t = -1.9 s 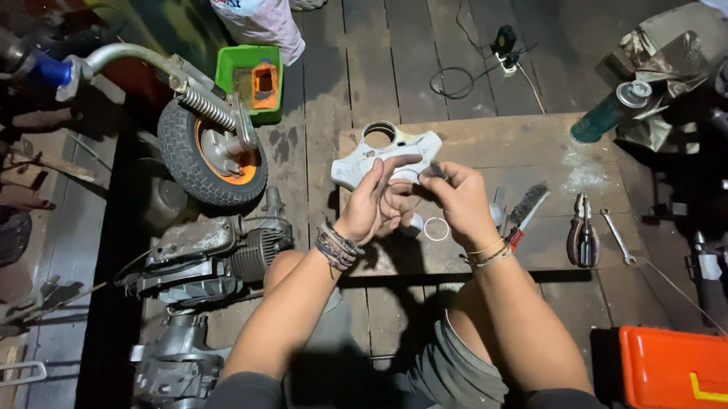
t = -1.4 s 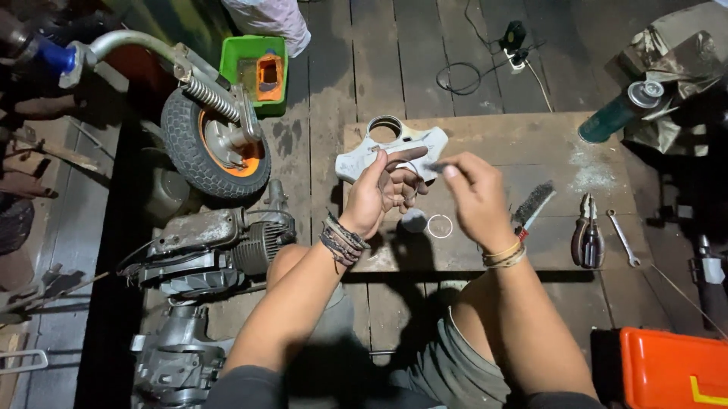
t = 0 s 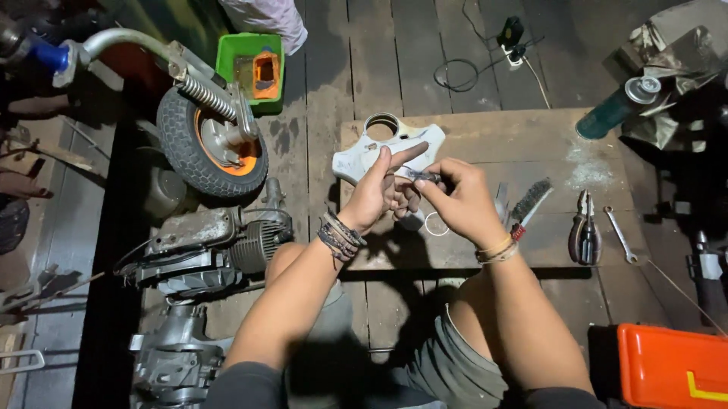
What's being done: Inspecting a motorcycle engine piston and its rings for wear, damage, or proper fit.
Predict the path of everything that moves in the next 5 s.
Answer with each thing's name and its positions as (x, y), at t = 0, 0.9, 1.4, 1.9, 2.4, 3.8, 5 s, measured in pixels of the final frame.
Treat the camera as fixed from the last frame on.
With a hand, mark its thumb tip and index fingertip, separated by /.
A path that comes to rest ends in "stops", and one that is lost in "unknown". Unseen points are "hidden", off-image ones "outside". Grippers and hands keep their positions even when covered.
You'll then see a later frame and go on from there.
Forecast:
small folded sandpaper strip: (424, 176) (425, 172) (441, 159) (412, 183) (435, 151) (453, 146) hidden
left hand: (385, 144)/(425, 143) (381, 151)/(414, 147) (378, 154)/(412, 148) (383, 151)/(415, 145) (389, 154)/(417, 147) (416, 175)/(403, 119) (386, 204)/(386, 173)
right hand: (419, 186)/(423, 179) (435, 170)/(429, 172) (451, 158)/(453, 152) (423, 182)/(426, 174) (448, 155)/(450, 148) (468, 148)/(465, 146) (456, 192)/(455, 196)

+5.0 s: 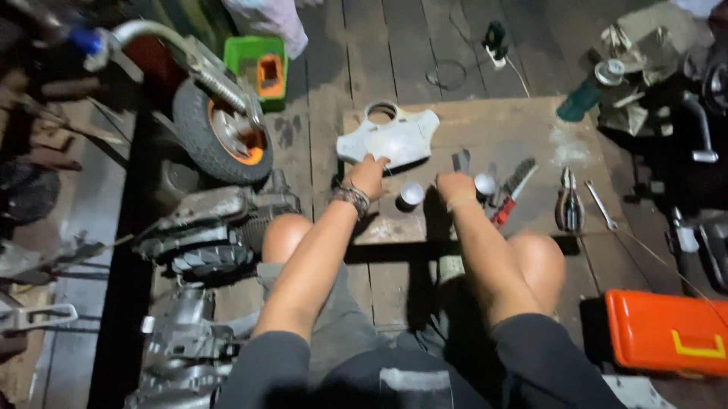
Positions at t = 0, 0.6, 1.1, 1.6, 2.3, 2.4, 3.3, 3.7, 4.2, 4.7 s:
grey metal piston: (409, 197) (409, 197) (409, 197) (417, 206) (428, 135) (431, 136) (412, 150) (414, 151) (415, 155) (407, 156)
thin dark piston ring: hidden hidden hidden hidden (501, 138) (499, 135) (480, 141) (481, 141) (481, 141) (481, 146)
left hand: (386, 189)/(385, 161) (401, 187)/(396, 161) (432, 175)/(404, 110) (411, 228)/(416, 190) (438, 144)/(415, 119) (433, 144)/(418, 121) (417, 152)/(413, 133) (423, 155)/(417, 132) (385, 137)/(430, 132) (375, 124)/(424, 140)
right hand: (447, 182)/(447, 186) (430, 183)/(439, 186) (451, 134)/(449, 122) (472, 134)/(467, 119) (499, 123)/(500, 116) (497, 121)/(499, 115) (489, 120)/(492, 117) (489, 120)/(492, 117) (485, 121)/(487, 118) (479, 126)/(481, 121)

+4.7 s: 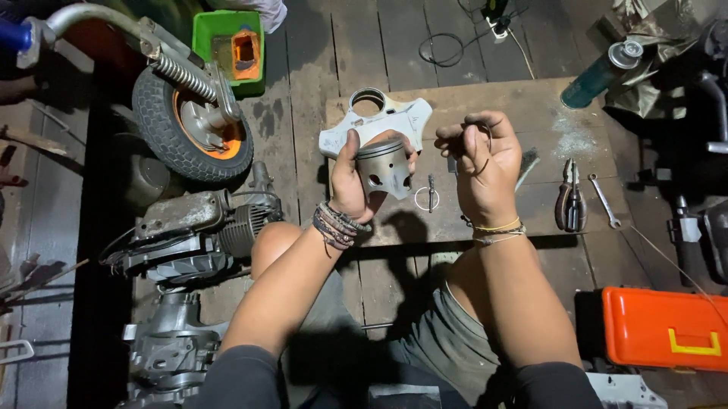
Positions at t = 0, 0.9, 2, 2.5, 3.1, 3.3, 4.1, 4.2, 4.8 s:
grey metal piston: (384, 168) (404, 182) (408, 197) (395, 185) (394, 188) (393, 188) (399, 193) (401, 193) (404, 196)
thin dark piston ring: (475, 150) (448, 159) (420, 169) (408, 156) (405, 159) (405, 159) (419, 155) stops
left hand: (345, 127)/(407, 145) (394, 147)/(416, 144) (406, 153)/(413, 149) (386, 144)/(394, 144) (381, 153)/(392, 157) (382, 147)/(394, 152) (395, 148)/(407, 153) (397, 150)/(410, 156) (400, 154)/(412, 156)
right hand: (474, 126)/(476, 118) (440, 139)/(440, 133) (419, 160)/(413, 150) (425, 159)/(421, 157) (430, 157)/(426, 158) (434, 155)/(429, 158) (443, 145)/(438, 148) (446, 143)/(441, 145) (446, 141)/(442, 141)

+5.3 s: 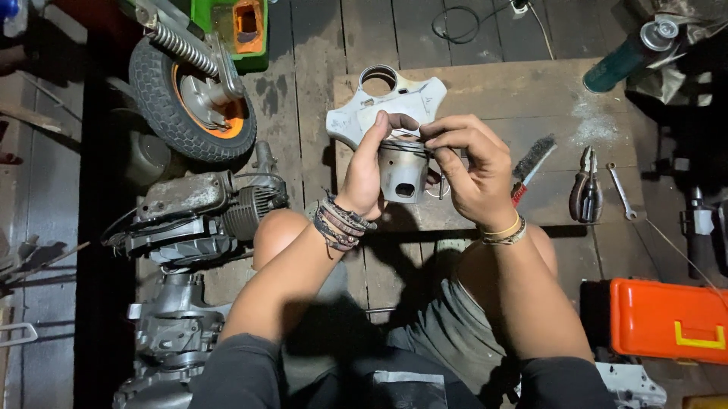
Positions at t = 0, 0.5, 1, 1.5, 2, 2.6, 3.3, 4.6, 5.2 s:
grey metal piston: (403, 170) (404, 172) (406, 171) (405, 163) (413, 178) (417, 195) (408, 172) (408, 170) (398, 170)
thin dark piston ring: (407, 140) (407, 137) (407, 133) (408, 128) (418, 154) (432, 173) (416, 146) (413, 143) (424, 135)
left hand: (379, 113)/(411, 125) (384, 119)/(408, 117) (380, 120)/(402, 117) (379, 115)/(403, 112) (392, 120)/(426, 121) (423, 138)/(445, 162) (399, 120)/(424, 134) (387, 131)/(408, 128) (367, 116)/(410, 114)
right hand: (433, 147)/(428, 146) (431, 148)/(428, 148) (430, 148)/(428, 145) (434, 138)/(426, 131) (476, 114)/(469, 111) (421, 151)/(417, 150) (434, 149)/(430, 145) (437, 148)/(437, 147) (455, 136)/(457, 132)

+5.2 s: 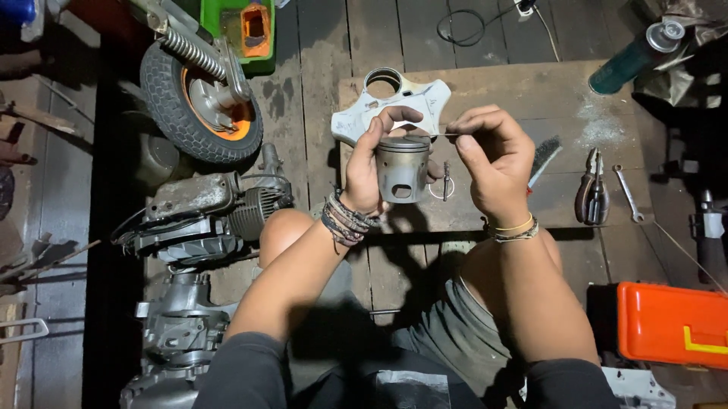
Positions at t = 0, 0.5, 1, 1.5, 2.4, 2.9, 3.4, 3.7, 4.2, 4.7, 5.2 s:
grey metal piston: (403, 169) (407, 171) (409, 163) (401, 154) (401, 152) (399, 142) (410, 141) (413, 148) (415, 167) (440, 156) (441, 145)
thin dark piston ring: (429, 135) (412, 143) (414, 134) (402, 126) (399, 124) (396, 124) (408, 127) (412, 136) (415, 162) (440, 154) (441, 141)
left hand: (372, 117)/(415, 115) (374, 123)/(404, 112) (394, 121)/(395, 121) (370, 100)/(389, 116) (371, 105)/(383, 107) (392, 122)/(371, 114) (408, 139)/(382, 126) (416, 169)/(382, 134) (436, 197)/(384, 162) (457, 191)/(412, 149) (432, 158)/(414, 104)
right hand: (460, 136)/(462, 132) (434, 146)/(436, 143) (435, 139)/(434, 136) (393, 189)/(419, 119) (396, 190)/(415, 117) (388, 172)/(421, 102) (406, 172)/(431, 102) (417, 181)/(431, 104) (448, 172)/(425, 124) (473, 160)/(448, 118) (468, 156)/(464, 113)

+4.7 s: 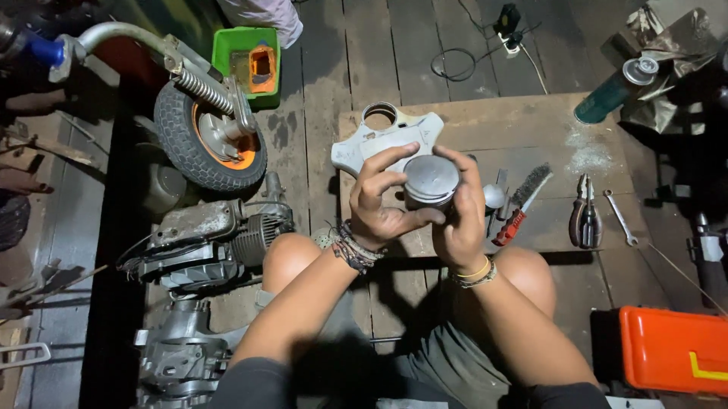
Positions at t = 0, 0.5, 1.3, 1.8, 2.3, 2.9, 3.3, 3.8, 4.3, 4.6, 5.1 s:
grey metal piston: (430, 184) (431, 174) (421, 173) (417, 173) (412, 178) (412, 181) (412, 185) (421, 192) (427, 193) (428, 193) (432, 197)
thin dark piston ring: (430, 182) (431, 170) (420, 164) (415, 158) (417, 161) (417, 171) (416, 181) (422, 188) hidden hidden hidden
left hand: (446, 215)/(404, 177) (423, 186)/(405, 138) (406, 178)/(402, 129) (401, 168)/(401, 119) (395, 163)/(406, 124) (424, 193)/(413, 124) (428, 209)/(417, 127) (426, 218)/(431, 141) (435, 215)/(429, 137) (439, 209)/(431, 142) (445, 219)/(440, 152)
right hand: (460, 187)/(437, 149) (456, 183)/(452, 145) (444, 184)/(445, 148) (434, 185)/(441, 151) (434, 185)/(442, 158) (434, 196)/(445, 170) (438, 197)/(442, 180) (425, 199)/(429, 174) (421, 203)/(428, 169) stops

